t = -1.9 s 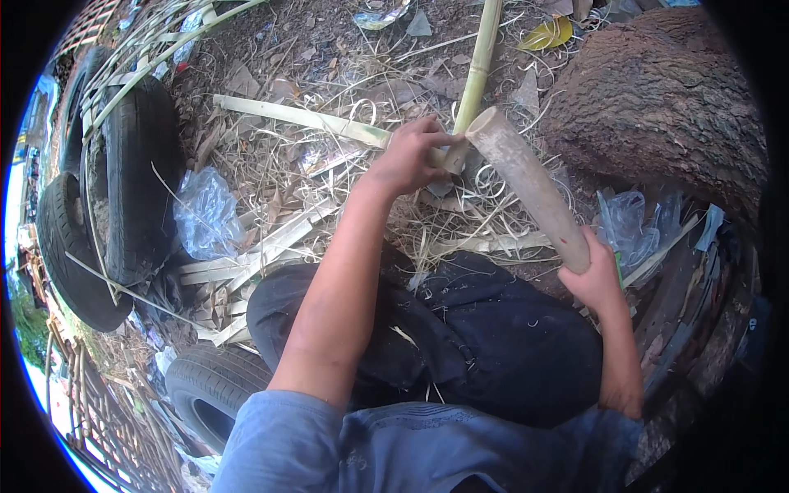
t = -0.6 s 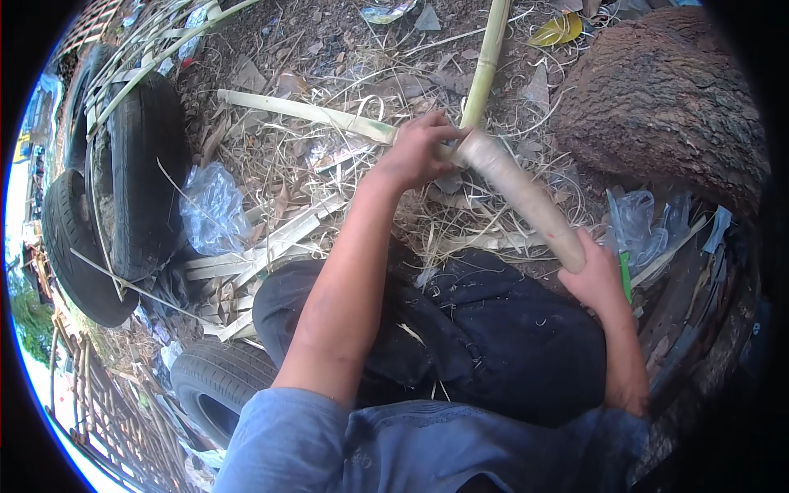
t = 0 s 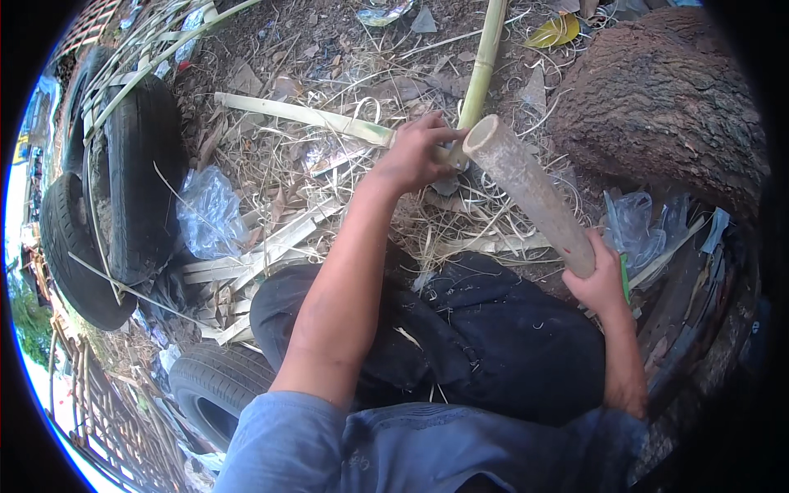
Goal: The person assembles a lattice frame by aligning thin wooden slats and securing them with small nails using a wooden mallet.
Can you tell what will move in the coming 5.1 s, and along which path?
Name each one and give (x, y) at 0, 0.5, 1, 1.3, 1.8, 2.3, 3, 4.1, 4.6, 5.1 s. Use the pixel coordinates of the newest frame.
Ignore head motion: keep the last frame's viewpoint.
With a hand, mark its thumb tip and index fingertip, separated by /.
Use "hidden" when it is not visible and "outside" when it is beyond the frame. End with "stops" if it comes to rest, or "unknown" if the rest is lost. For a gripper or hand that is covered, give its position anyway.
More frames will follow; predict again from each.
thick bamboo tube mallet: (534, 194) (518, 215) (525, 207) (543, 197) (576, 183) (545, 238) stops
left hand: (453, 171)/(460, 139) (455, 162)/(468, 131) (456, 169)/(464, 136) (452, 170)/(463, 135) (459, 171)/(468, 134) (448, 176)/(462, 109) (512, 472)/(560, 461) (429, 176)/(427, 159) (431, 167)/(441, 139) (444, 159)/(452, 141)
right hand: (570, 266)/(579, 232) (563, 272)/(572, 239) (568, 266)/(577, 234) (569, 264)/(580, 231) (594, 260)/(607, 229) (729, 214)/(704, 197) (726, 380)/(715, 391) (455, 186)/(464, 164) (469, 160)/(471, 153) (480, 151)/(481, 149)

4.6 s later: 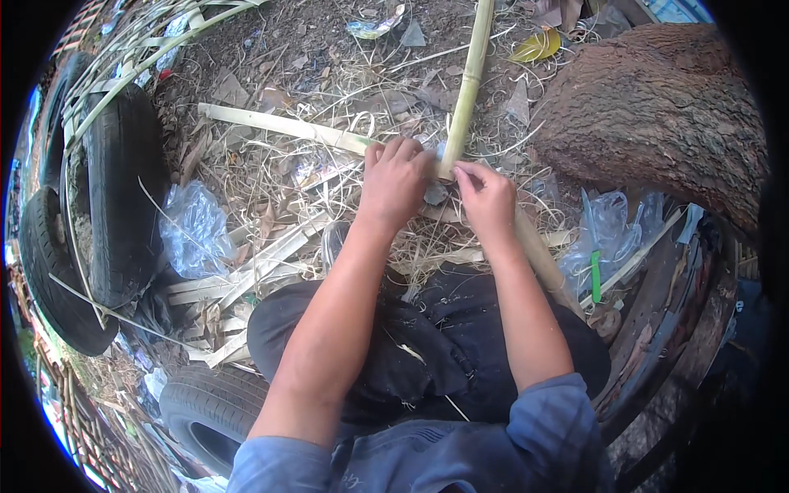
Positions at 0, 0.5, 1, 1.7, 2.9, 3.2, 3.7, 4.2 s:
thick bamboo tube mallet: (530, 242) (530, 242) (530, 242) (530, 242) (521, 219) (556, 198) (521, 213) (528, 208)
pale flat bamboo slat: (319, 133) (328, 132) (328, 132) (333, 134) (343, 135) stops
left hand: (420, 180)/(430, 153) (433, 172)/(440, 154) (436, 171)/(442, 157) (455, 177)/(455, 164) (459, 174)/(448, 170) (458, 174)/(446, 171) (453, 176)/(444, 174) (450, 177)/(445, 170)
right hand: (458, 172)/(459, 165) (469, 163)/(469, 161) (469, 163)/(469, 162) (468, 168)/(469, 162) (551, 283)/(562, 252) (571, 279)/(582, 245) (564, 277)/(572, 240) (563, 277)/(570, 244)

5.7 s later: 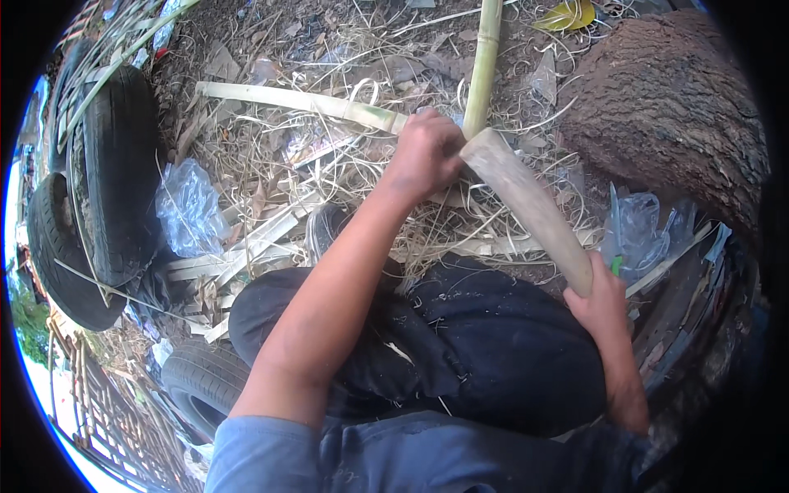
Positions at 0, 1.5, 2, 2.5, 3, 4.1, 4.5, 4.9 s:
thick bamboo tube mallet: (534, 207) (588, 191) (566, 196) (579, 185) (553, 190) (536, 191) (540, 194) (592, 179)
pale flat bamboo slat: (329, 106) (331, 98) (332, 100) (333, 99) (325, 111) (320, 119) stops
left hand: (468, 157)/(458, 154) (472, 155)/(462, 150) (471, 155)/(461, 152) (456, 170)/(476, 128) (450, 165)/(470, 123) (453, 153)/(463, 115) (455, 150)/(465, 114) (458, 147)/(473, 111)
right hand: (576, 289)/(592, 259) (578, 286)/(597, 256) (572, 288)/(587, 260) (585, 276)/(600, 250) (574, 276)/(588, 247) (573, 274)/(586, 237) (580, 278)/(592, 242) (586, 281)/(600, 245)

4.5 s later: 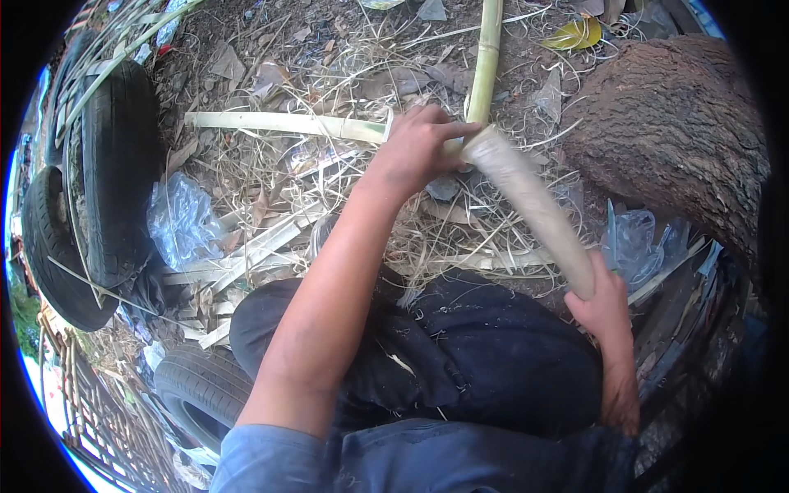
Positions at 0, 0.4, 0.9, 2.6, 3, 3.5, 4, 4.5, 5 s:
thick bamboo tube mallet: (538, 207) (589, 194) (569, 196) (569, 202) (584, 201) (588, 199) (567, 192) (559, 193) (548, 194)
pale flat bamboo slat: (324, 126) (320, 123) (319, 121) (323, 118) (325, 116) (326, 114) (331, 117) (350, 116) (335, 118)
left hand: (456, 163)/(467, 127) (460, 160)/(475, 125) (459, 163)/(473, 126) (458, 165)/(474, 133) (460, 169)/(474, 135) (454, 169)/(477, 134) (451, 141)/(473, 114) (413, 23)/(416, 5) (475, 134)/(485, 73)

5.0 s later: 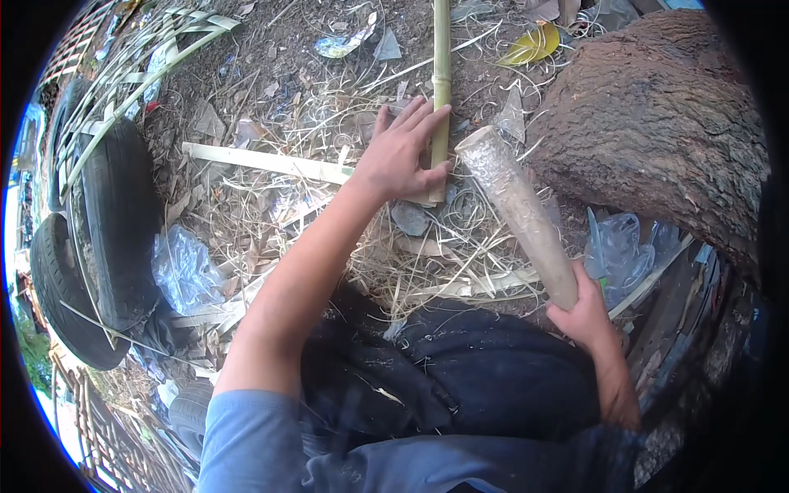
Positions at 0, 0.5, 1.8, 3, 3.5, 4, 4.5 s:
thick bamboo tube mallet: (521, 214) (527, 211) (521, 219) (511, 230) (508, 232) (508, 239) (514, 245)
left hand: (441, 167)/(444, 105) (448, 168)/(443, 111) (441, 169)/(461, 120) (459, 171)/(455, 109) (451, 165)/(462, 112) (455, 168)/(462, 113) (458, 168)/(462, 115)

